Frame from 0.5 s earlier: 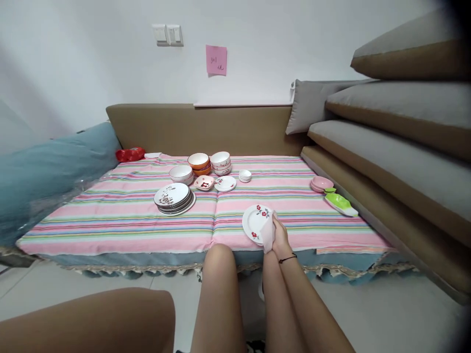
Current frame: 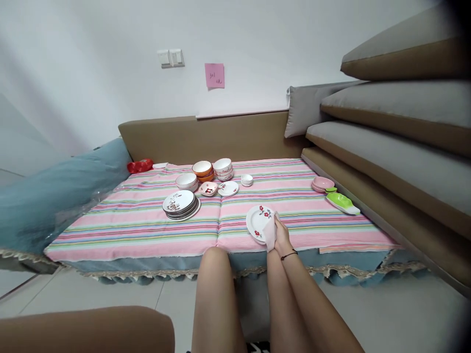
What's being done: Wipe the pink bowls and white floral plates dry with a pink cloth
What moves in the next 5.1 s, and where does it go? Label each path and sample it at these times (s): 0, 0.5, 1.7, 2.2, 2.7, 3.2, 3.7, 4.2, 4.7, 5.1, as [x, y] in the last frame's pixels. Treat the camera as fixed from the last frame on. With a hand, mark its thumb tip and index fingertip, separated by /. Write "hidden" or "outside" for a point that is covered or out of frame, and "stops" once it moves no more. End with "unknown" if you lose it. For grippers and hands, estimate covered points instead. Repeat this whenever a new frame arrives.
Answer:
white plate with red flowers: [261, 224] [260, 201] [244, 205] [244, 206] [243, 207] [232, 203] [227, 204] [222, 202] [225, 202] [238, 206]
pink cloth: [270, 233] [265, 227] [256, 217] [253, 215] [253, 216] [243, 211] [244, 207] [233, 202] [236, 205] [246, 213]
right hand: [273, 214]/[269, 215] [268, 198]/[267, 198] [254, 194]/[254, 198] [257, 195]/[255, 198] [256, 195]/[254, 198] [255, 195]/[255, 197] [260, 198]/[259, 196] [242, 212]/[242, 214] [251, 202]/[249, 206] [239, 214]/[233, 212]

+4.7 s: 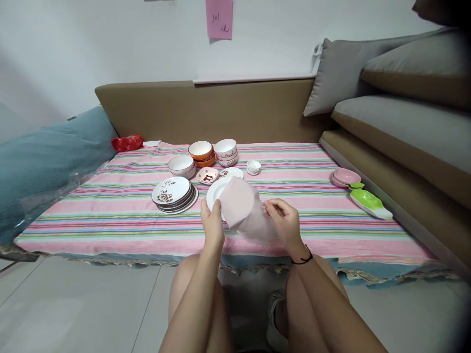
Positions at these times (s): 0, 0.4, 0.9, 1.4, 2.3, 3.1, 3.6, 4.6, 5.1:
white plate with red flowers: [228, 199] [246, 207] [248, 210] [250, 217] [252, 218] [252, 212] [247, 209] [245, 205] [246, 205]
pink cloth: [244, 207] [257, 218] [255, 217] [256, 220] [254, 224] [257, 219] [249, 215] [258, 210] [265, 215]
left hand: [219, 200]/[216, 196] [236, 203]/[236, 200] [231, 199]/[235, 208] [239, 203]/[240, 215] [248, 211]/[246, 204] [246, 207]/[246, 202] [234, 199]/[236, 197] stops
right hand: [265, 205]/[262, 209] [248, 219]/[239, 216] [238, 227]/[233, 204] [241, 214]/[241, 193] [257, 205]/[248, 198] [262, 198]/[262, 194] [263, 201]/[273, 213] [276, 196]/[275, 205] [270, 198]/[261, 201]

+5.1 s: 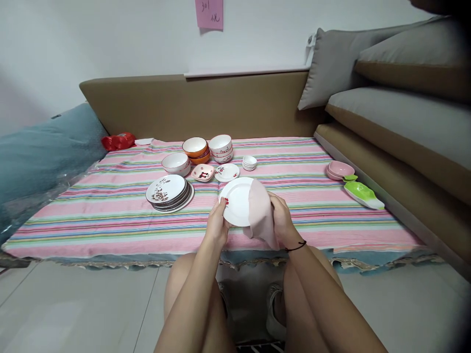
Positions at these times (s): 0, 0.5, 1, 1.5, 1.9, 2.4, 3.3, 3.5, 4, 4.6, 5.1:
white plate with red flowers: [242, 201] [246, 214] [240, 209] [246, 224] [242, 213] [243, 215] [246, 238] [245, 237] [246, 234] [244, 224] [246, 231]
pink cloth: [261, 211] [260, 213] [257, 211] [259, 222] [257, 212] [259, 216] [262, 230] [260, 229] [260, 226] [254, 221] [256, 227]
left hand: [228, 197]/[230, 196] [236, 199]/[236, 206] unknown
right hand: [266, 194]/[257, 196] [259, 195]/[260, 202] [254, 198]/[253, 202] [256, 199]/[261, 208] [256, 199]/[260, 207] [256, 198]/[263, 207] [248, 211]/[263, 219] [245, 214]/[260, 219] [252, 204]/[256, 214] [252, 204]/[243, 198] [249, 211]/[240, 202]

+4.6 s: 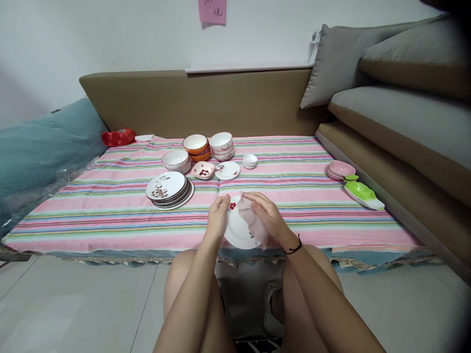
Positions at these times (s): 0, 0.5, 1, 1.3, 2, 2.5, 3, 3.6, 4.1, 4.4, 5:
white plate with red flowers: [244, 222] [245, 229] [246, 231] [246, 229] [244, 222] [246, 228] stops
left hand: [231, 195]/[232, 203] [238, 200]/[239, 206] [245, 210]/[250, 197] [245, 207]/[246, 210] [235, 201]/[234, 208] [242, 205]/[239, 213] [245, 208]/[239, 213] stops
right hand: [252, 202]/[243, 196] [249, 209]/[240, 200] [250, 211]/[248, 198] [249, 209]/[251, 200] [258, 197]/[255, 199] [251, 203]/[257, 211] [251, 203]/[257, 212] [252, 202]/[256, 212] [251, 202]/[258, 211] [253, 201]/[258, 212] [254, 201]/[253, 202]

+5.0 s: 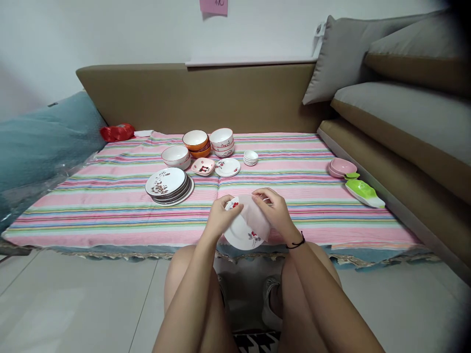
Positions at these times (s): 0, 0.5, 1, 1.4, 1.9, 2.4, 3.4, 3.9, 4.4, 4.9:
white plate with red flowers: [245, 223] [246, 229] [247, 229] [244, 221] [237, 202] [246, 220] [246, 199] [247, 215] [237, 193] [250, 226]
pink cloth: [257, 217] [259, 223] [259, 223] [261, 220] [254, 214] [263, 218] [263, 209] [264, 213] [252, 214] [267, 222]
left hand: [243, 205]/[239, 208] [244, 200]/[242, 194] [242, 198]/[247, 201] [232, 193]/[237, 193] [213, 190]/[219, 194] [231, 192]/[229, 206] [225, 188]/[228, 197] [239, 197]/[235, 208] [220, 187]/[226, 194] [245, 203]/[242, 214]
right hand: [254, 198]/[253, 198] [252, 199]/[255, 210] [248, 203]/[263, 212] [255, 194]/[264, 205] [254, 195]/[258, 203] [256, 195]/[265, 207] [263, 190]/[260, 191] [259, 194]/[253, 194] [255, 190]/[254, 198] [253, 198]/[262, 208]

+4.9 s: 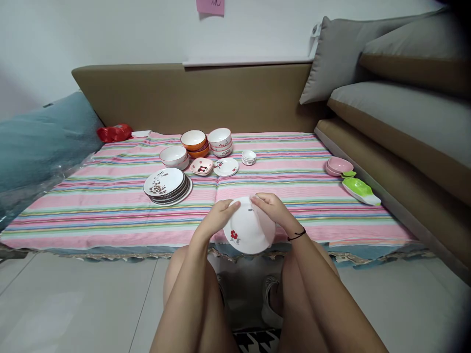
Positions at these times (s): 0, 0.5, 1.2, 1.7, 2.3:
white plate with red flowers: [249, 225] [245, 209] [249, 238] [242, 206] [241, 208]
pink cloth: [265, 221] [261, 213] [263, 227] [260, 211] [263, 215]
left hand: [243, 202]/[240, 213] [231, 192]/[226, 206] [249, 208]/[239, 221] [227, 189]/[224, 204] [227, 190]/[223, 204]
right hand: [251, 197]/[260, 207] [256, 187]/[259, 197] [246, 202]/[257, 212] [256, 192]/[256, 197] [255, 190]/[260, 200]

